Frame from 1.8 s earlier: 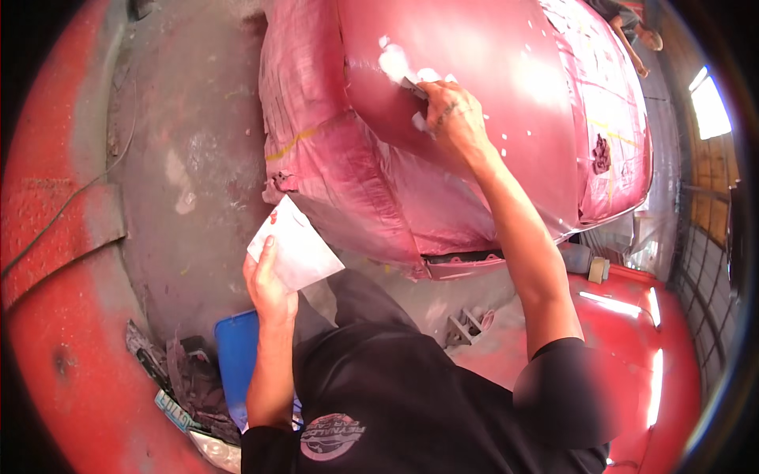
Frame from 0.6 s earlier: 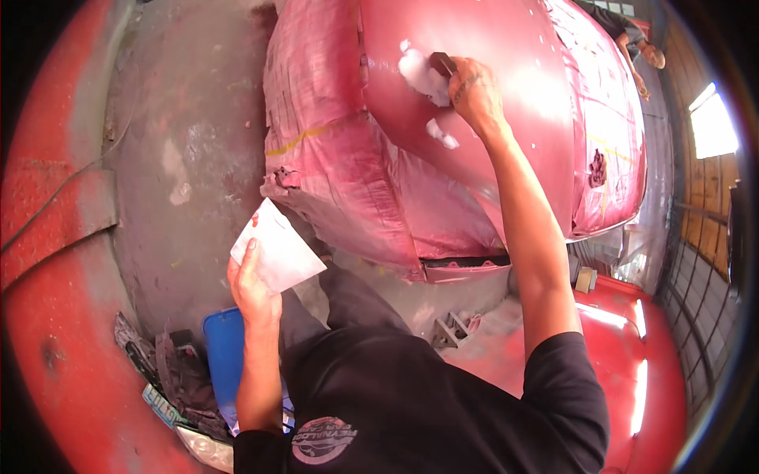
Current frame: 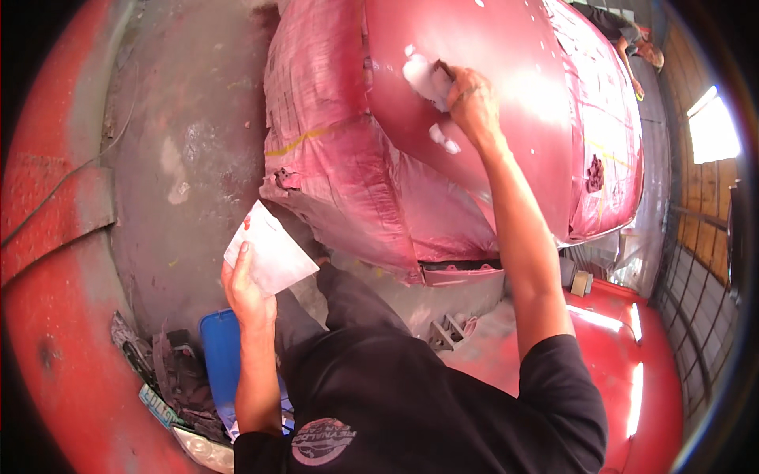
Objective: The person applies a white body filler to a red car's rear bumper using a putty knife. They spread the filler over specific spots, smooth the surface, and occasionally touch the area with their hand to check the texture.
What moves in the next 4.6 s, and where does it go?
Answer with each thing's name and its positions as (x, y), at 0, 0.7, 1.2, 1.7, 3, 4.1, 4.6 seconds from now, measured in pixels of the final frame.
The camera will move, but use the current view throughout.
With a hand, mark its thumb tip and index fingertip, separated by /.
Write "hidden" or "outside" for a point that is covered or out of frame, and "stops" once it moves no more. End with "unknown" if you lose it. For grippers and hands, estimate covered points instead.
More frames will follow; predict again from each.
light metal filler plate with red dab: (269, 250) (267, 242) (261, 239) (253, 243) (252, 246) (262, 207) (299, 211)
dark metal putty spreader: (444, 72) (411, 78) (418, 63) (404, 49) (416, 44) (359, 133) (367, 233)
left hand: (245, 245)/(245, 227) (241, 239)/(242, 220) (234, 235)/(235, 218) (228, 240)/(229, 223) (224, 243)/(224, 226) (231, 205)/(232, 183) (269, 201)/(274, 177)
right hand: (457, 86)/(446, 70) (428, 85)/(415, 70) (437, 72)/(424, 61) (414, 60)/(409, 54) (429, 45)/(412, 34) (404, 148)/(375, 131) (415, 256)/(388, 247)

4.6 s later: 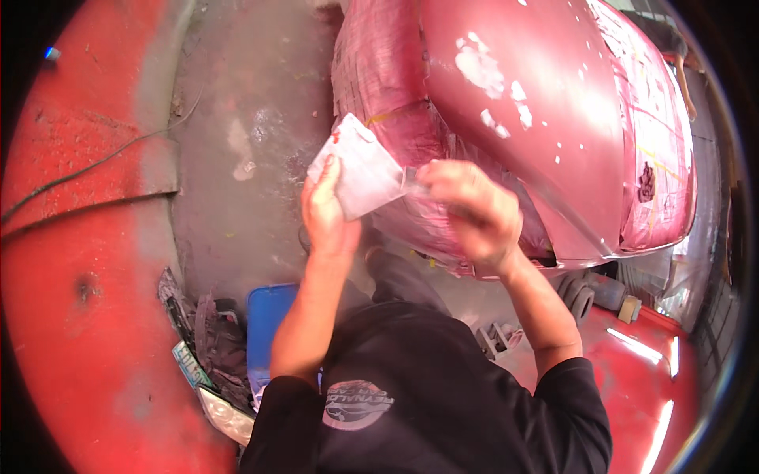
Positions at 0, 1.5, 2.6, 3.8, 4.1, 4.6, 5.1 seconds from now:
light metal filler plate with red dab: (359, 168) (541, 250) (483, 185) (543, 242) (554, 247) (531, 239) (535, 235)
dark metal putty spreader: (416, 181) (530, 237) (511, 251) (545, 274) (549, 278) (568, 261) (560, 254)
left hand: (333, 156)/(339, 138) (440, 368)/(481, 353) (476, 166)/(476, 143) (553, 238)/(549, 219) (563, 241)/(561, 227) (538, 236)/(531, 210) (543, 228)/(540, 210)
right hand: (459, 211)/(433, 191) (525, 246)/(538, 229) (519, 275)/(526, 254) (547, 276)/(547, 259) (552, 279)/(552, 262) (572, 261)/(568, 248) (562, 255)/(564, 238)

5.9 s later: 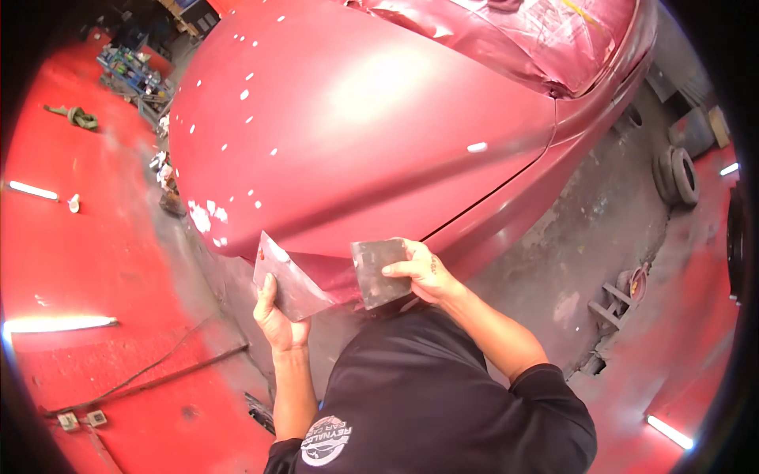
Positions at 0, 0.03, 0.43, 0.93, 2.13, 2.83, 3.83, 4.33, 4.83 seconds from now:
light metal filler plate with red dab: (286, 281) (286, 282) (275, 293) (217, 312) (157, 305) (146, 271) (150, 264) (142, 262) (139, 263)
dark metal putty spreader: (382, 273) (379, 273) (356, 281) (269, 314) (194, 295) (185, 253) (180, 203) (190, 244) (184, 260)
left hand: (267, 278)/(266, 255) (266, 280)/(266, 256) (255, 296)/(257, 277) (203, 312)/(206, 297) (148, 307)/(151, 297) (138, 269)/(143, 260) (143, 262)/(149, 254) (136, 261)/(142, 251) (133, 261)/(138, 252)
right hand: (386, 271)/(374, 250) (383, 271)/(370, 251) (357, 280)/(345, 261) (266, 315)/(262, 299) (194, 296)/(193, 285) (184, 255)/(187, 241) (178, 206)/(181, 192) (186, 244)/(192, 230) (181, 260)/(187, 250)

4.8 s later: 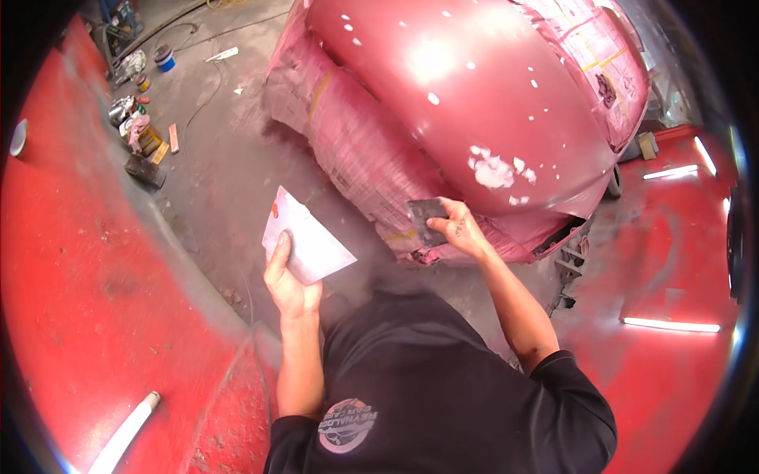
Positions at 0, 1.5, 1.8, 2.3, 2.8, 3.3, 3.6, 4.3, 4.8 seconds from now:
light metal filler plate with red dab: (304, 238) (285, 99) (280, 55) (348, 80) (368, 96) (364, 91) (363, 93) (366, 87) (366, 93)
dark metal putty spreader: (428, 222) (372, 143) (371, 107) (529, 49) (513, 42) (517, 43) stops
left hand: (282, 236)/(280, 215) (268, 85)/(272, 81) (269, 39)/(273, 38) (338, 64)/(336, 63) (360, 80)/(352, 79) (354, 75)/(348, 74) (354, 76)/(347, 76) (355, 70)/(350, 70) (357, 77)/(351, 77)
right hand: (431, 222)/(423, 208) (375, 143)/(369, 135) (377, 109)/(374, 97) (535, 58)/(532, 49) (524, 48)/(519, 42) (526, 50)/(524, 46) (523, 53)/(520, 49) (532, 53)/(525, 44) (528, 50)/(520, 41)

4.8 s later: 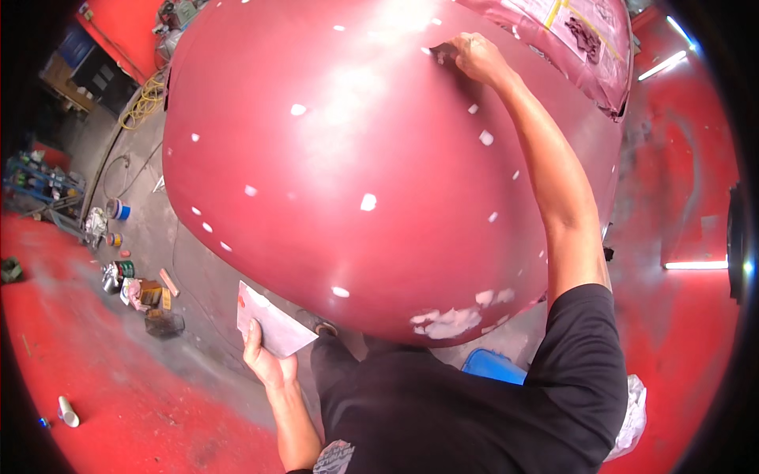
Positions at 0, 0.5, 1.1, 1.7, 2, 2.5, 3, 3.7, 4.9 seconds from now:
light metal filler plate with red dab: (273, 321) (269, 320) (268, 318) (266, 319) (271, 323) (262, 328) (262, 321) (170, 357) (148, 373)
dark metal putty spreader: (444, 52) (442, 49) (443, 49) (443, 49) (438, 52) (462, 75) (417, 255) (209, 371) (177, 378)
left hand: (252, 321)/(250, 301) (249, 323)/(247, 302) (247, 320)/(246, 299) (246, 321)/(244, 300) (251, 324)/(247, 304) (243, 331)/(239, 308) (240, 324)/(236, 296) (165, 359)/(153, 342) (139, 382)/(143, 367)
right hand: (461, 52)/(443, 42) (457, 49)/(443, 40) (462, 49)/(442, 40) (460, 51)/(446, 41) (453, 55)/(440, 44) (471, 82)/(460, 67) (424, 259)/(417, 229) (206, 379)/(197, 342) (194, 380)/(167, 374)

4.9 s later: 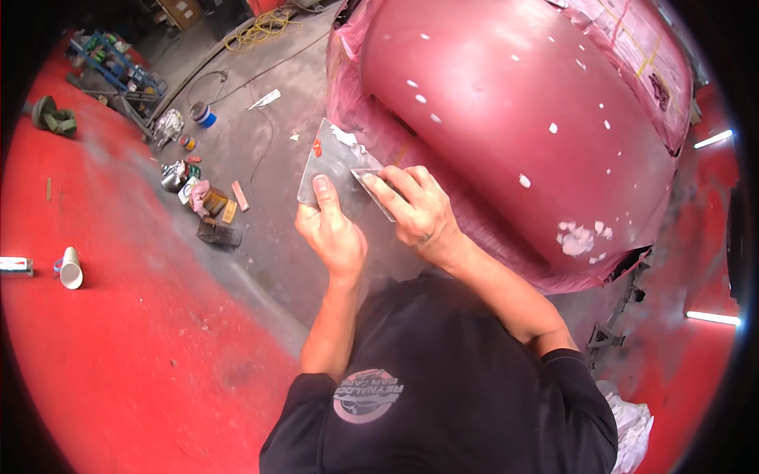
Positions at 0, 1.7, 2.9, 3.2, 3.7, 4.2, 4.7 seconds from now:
light metal filler plate with red dab: (342, 169) (337, 185) (335, 179) (320, 174) (341, 170) (337, 163) (327, 168)
dark metal putty spreader: (374, 193) (356, 243) (420, 220) (422, 174) (411, 165) (401, 215) (409, 214)
left hand: (317, 178)/(332, 165) (389, 212)/(390, 189) (318, 173)/(318, 157) (315, 176)/(296, 152) (342, 170)/(327, 155) (335, 162)/(323, 148) (329, 173)/(315, 157)
right hand: (391, 205)/(372, 179) (368, 265)/(344, 257) (421, 216)/(421, 200) (434, 168)/(426, 158) (420, 172)/(407, 149) (401, 196)/(389, 187) (418, 197)/(410, 189)

